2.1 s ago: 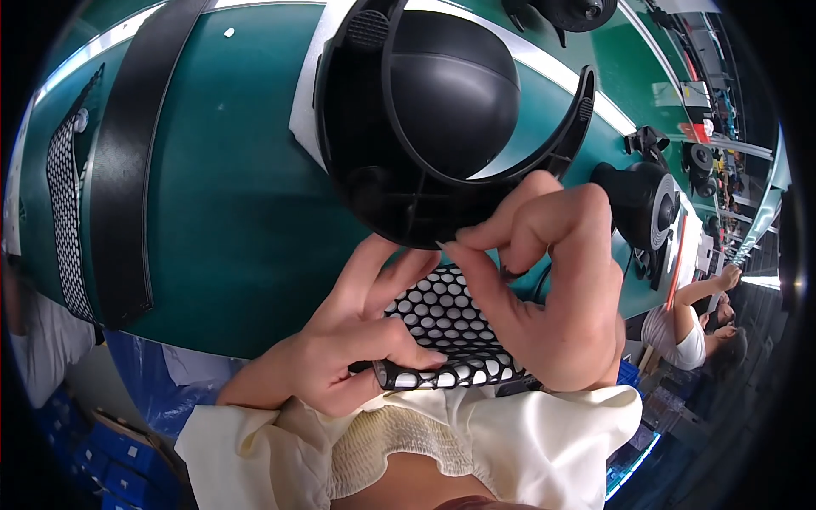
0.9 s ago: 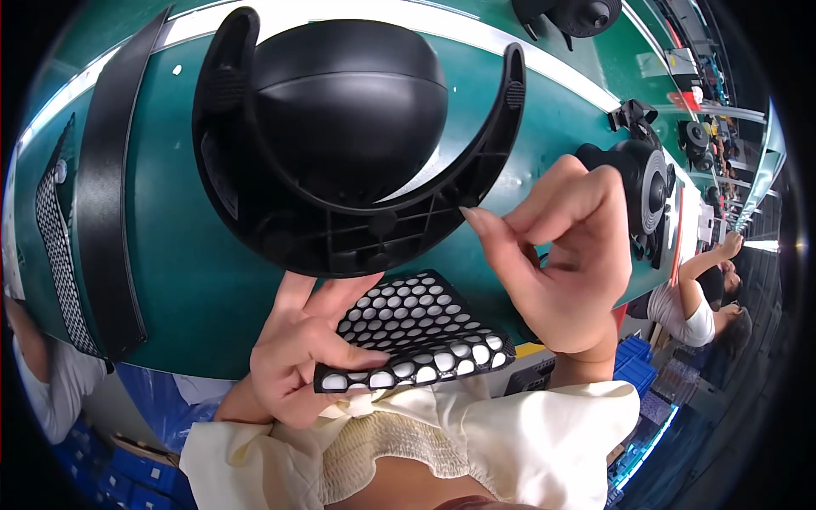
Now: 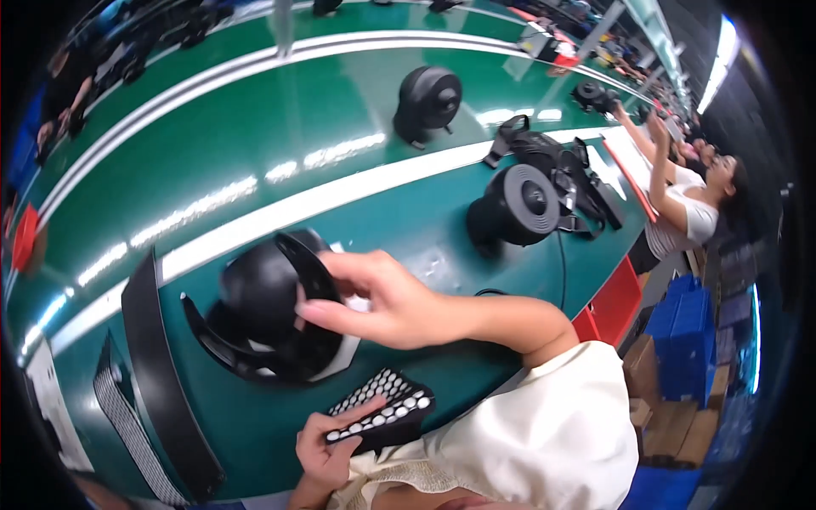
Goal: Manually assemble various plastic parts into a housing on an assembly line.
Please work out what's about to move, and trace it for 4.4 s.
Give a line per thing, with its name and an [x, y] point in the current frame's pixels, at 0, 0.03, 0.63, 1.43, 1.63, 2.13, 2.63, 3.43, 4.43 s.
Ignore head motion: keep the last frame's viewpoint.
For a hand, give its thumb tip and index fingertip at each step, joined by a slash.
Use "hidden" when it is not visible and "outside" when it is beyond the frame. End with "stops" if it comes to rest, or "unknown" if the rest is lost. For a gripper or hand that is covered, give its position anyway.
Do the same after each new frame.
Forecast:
black round fan housing with curved stand: [270, 306] [264, 285] [314, 108] [370, 119] stops
black round fan housing with curved stand: [514, 209] [514, 209] [514, 209] [525, 196] [499, 194] [314, 307] [311, 318] stops
black sheet of round adhesive foot pads: [380, 411] [381, 411] [362, 413] [372, 416] [381, 415] [355, 422] [363, 401] [330, 427] [328, 422]
left hand: [355, 434]/[339, 429] [349, 435]/[334, 429] [320, 415]/[311, 401] [350, 413]/[341, 392] [350, 410]/[344, 377] [330, 439]/[327, 411] [339, 414]/[330, 387] [331, 428]/[311, 420] [363, 430]/[341, 416]
right hand: [314, 315]/[309, 308] [301, 294]/[298, 282] [293, 184]/[310, 154] [531, 225]/[517, 139] [512, 192]/[466, 123] [269, 239]/[277, 267] [272, 208]/[314, 207] [362, 411]/[357, 395] [354, 447]/[326, 444]

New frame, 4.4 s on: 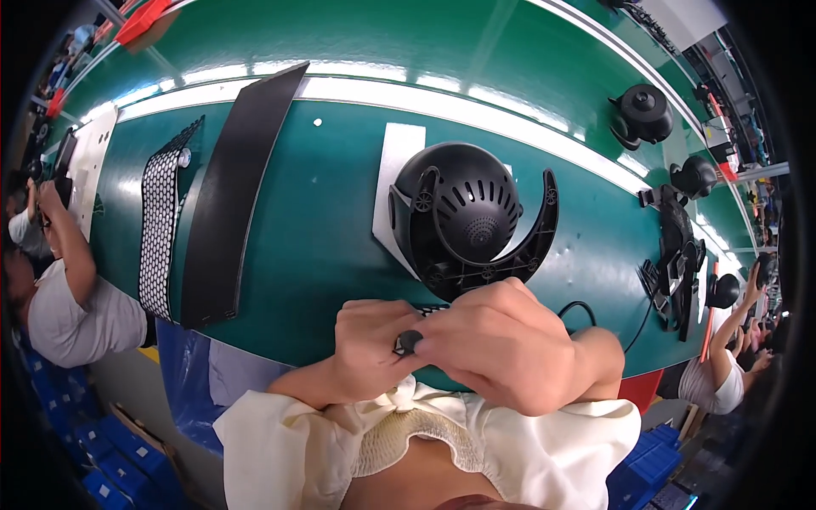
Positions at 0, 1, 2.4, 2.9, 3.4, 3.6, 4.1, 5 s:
black round fan housing with curved stand: [465, 217] [439, 211] [441, 209] [440, 203] [457, 210] stops
black sheet of round adhesive foot pads: [421, 325] [446, 313] [409, 303] [396, 293] [427, 312] [421, 322] [402, 332] [418, 343]
left hand: [432, 352]/[427, 327] [455, 333]/[422, 313] [404, 313]/[380, 293] [386, 306]/[357, 293] [427, 335]/[401, 279] [415, 330]/[405, 310] [415, 336]/[408, 317] [420, 361]/[414, 333]
right hand: [443, 365]/[431, 348] [449, 209]/[443, 170] [528, 196]/[533, 187] [597, 162]/[579, 164] [466, 318]/[472, 293] [470, 314]/[478, 297] [471, 346]/[464, 313] [488, 315]/[501, 291]

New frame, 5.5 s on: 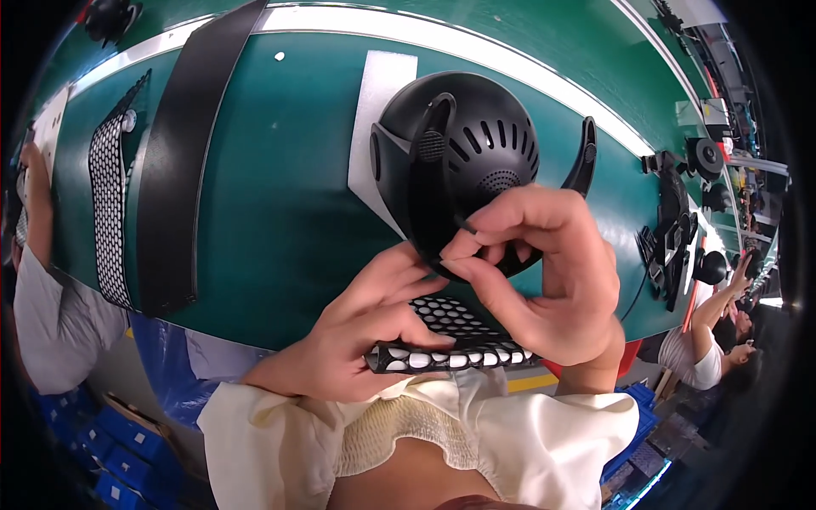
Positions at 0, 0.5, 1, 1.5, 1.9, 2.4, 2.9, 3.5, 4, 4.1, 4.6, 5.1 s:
black round fan housing with curved stand: [465, 163] [463, 156] [472, 165] [476, 164] [473, 164] [474, 163] [474, 158] [471, 155] [483, 165] stops
black sheet of round adhesive foot pads: [453, 340] [449, 336] [465, 330] [466, 331] [463, 331] [464, 322] [469, 330] [468, 331] [462, 308] [458, 305] [453, 335] [452, 337]
left hand: [443, 371]/[440, 347] [429, 355]/[441, 338] [448, 357]/[457, 331] [447, 352]/[454, 332] [448, 355]/[451, 332] [448, 348]/[455, 319] [448, 351]/[461, 328] [450, 348]/[456, 331] [440, 326]/[435, 299] [443, 321]/[448, 281] [447, 335]/[457, 310] [447, 345]/[434, 320]
right hand: [470, 255]/[490, 211] [476, 243]/[512, 197] [539, 246]/[543, 234] [531, 246]/[534, 239] [526, 247]/[530, 237] [529, 244]/[523, 236] [475, 266]/[465, 210] [472, 246]/[447, 217] [564, 240]/[567, 192] [572, 281]/[600, 219] [533, 344]/[563, 263] [514, 338]/[525, 316]

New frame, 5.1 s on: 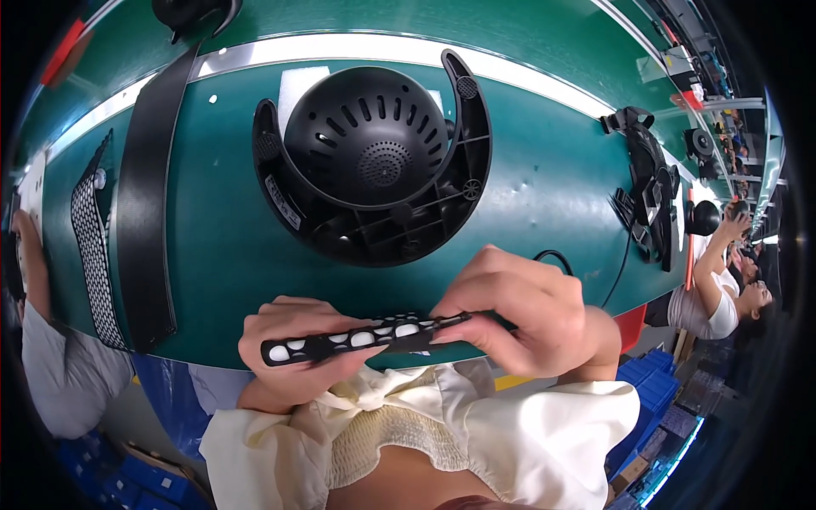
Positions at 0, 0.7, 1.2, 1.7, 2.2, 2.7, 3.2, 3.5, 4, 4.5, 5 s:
black round fan housing with curved stand: [372, 161] [372, 161] [372, 161] [372, 161] [362, 165] [351, 170] [348, 164] [354, 158] [367, 153] [374, 158] [368, 163]
black sheet of round adhesive foot pads: [376, 337] [365, 319] [380, 343] [381, 317] [406, 351] [403, 353] [406, 344] [404, 337] [419, 332] stops
left hand: [380, 345]/[358, 321] [375, 327]/[352, 307] [394, 350]/[384, 326] [400, 333]/[394, 313] [386, 388]/[412, 364] [368, 383]/[401, 365] [372, 379]/[403, 355] [372, 371]/[398, 344] [389, 359]/[407, 337] [394, 356]/[399, 332] [398, 354]/[401, 326]
right hand: [445, 331]/[447, 305] [449, 307]/[466, 286] [395, 361]/[433, 347] [459, 326]/[480, 320] [441, 256]/[478, 224] [450, 264]/[468, 278] [449, 267]/[456, 277] [458, 272]/[459, 283] [490, 198]/[489, 186] [491, 214]/[492, 189] [491, 205]/[497, 171]

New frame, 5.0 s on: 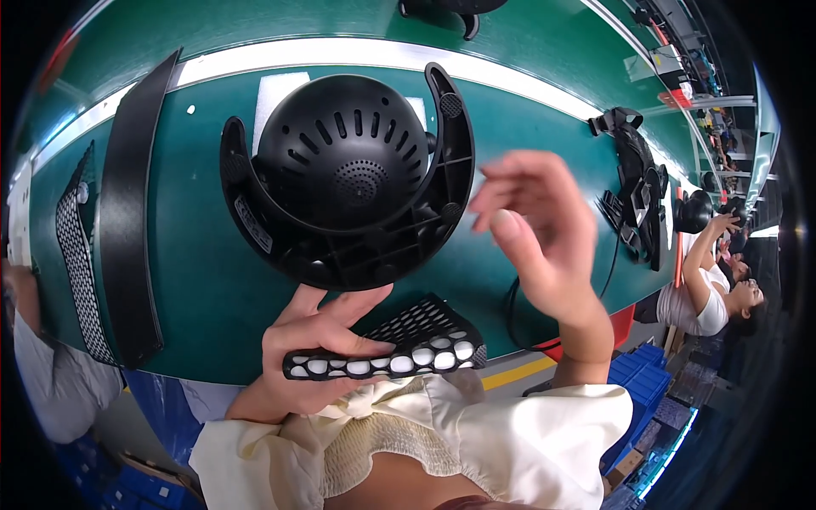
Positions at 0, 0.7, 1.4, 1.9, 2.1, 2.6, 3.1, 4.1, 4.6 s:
black round fan housing with curved stand: [347, 177] [347, 68] outside [634, 62] stops
black sheet of round adhesive foot pads: [402, 347] [340, 351] [341, 329] [338, 287] [341, 282] [290, 287] [385, 73] [340, 72] [332, 70]
left hand: [382, 372]/[384, 345] [334, 365]/[310, 347] [321, 326]/[305, 310] [306, 257]/[305, 236] [320, 254]/[300, 229] [259, 255]/[253, 203] [372, 12]/[393, 24] outside outside/[330, 0]
right hand: [474, 221]/[481, 185] [371, 186]/[396, 178] [366, 29]/[391, 23] outside/[464, 20] [425, 1]/[437, 24] [325, 96]/[307, 80] [361, 62]/[349, 51] [369, 12]/[358, 11] [353, 8]/[332, 9]

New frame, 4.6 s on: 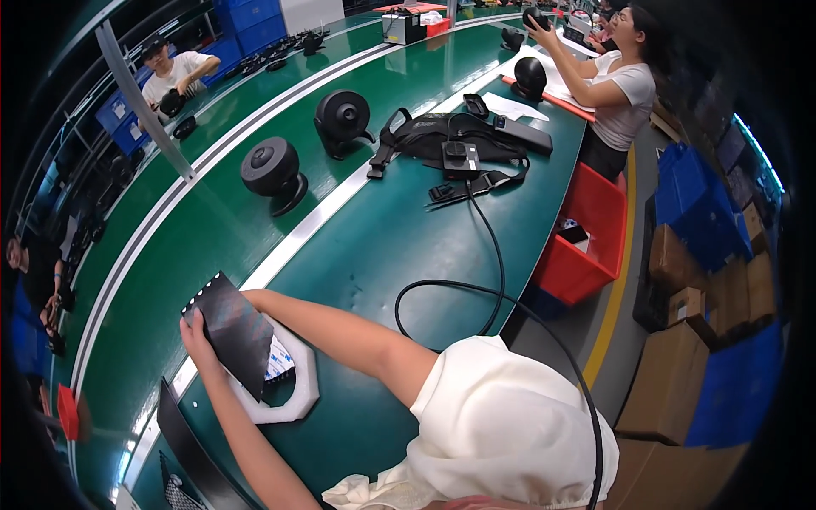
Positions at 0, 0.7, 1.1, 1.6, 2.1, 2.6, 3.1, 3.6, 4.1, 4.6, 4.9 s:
black sheet of round adhesive foot pads: [235, 333] [230, 341] [237, 340] [258, 321] [258, 312] [256, 313] [257, 311] [257, 308] stops
left hand: [192, 310]/[195, 306] [196, 318]/[183, 309] [205, 316]/[188, 306] [217, 304]/[200, 299] stops
right hand: [209, 295]/[204, 301] [206, 275]/[200, 298] [209, 278]/[205, 297] [223, 270]/[217, 289] [212, 273]/[212, 289] [212, 275]/[213, 289] [213, 274]/[213, 287] [214, 271]/[215, 284] stops

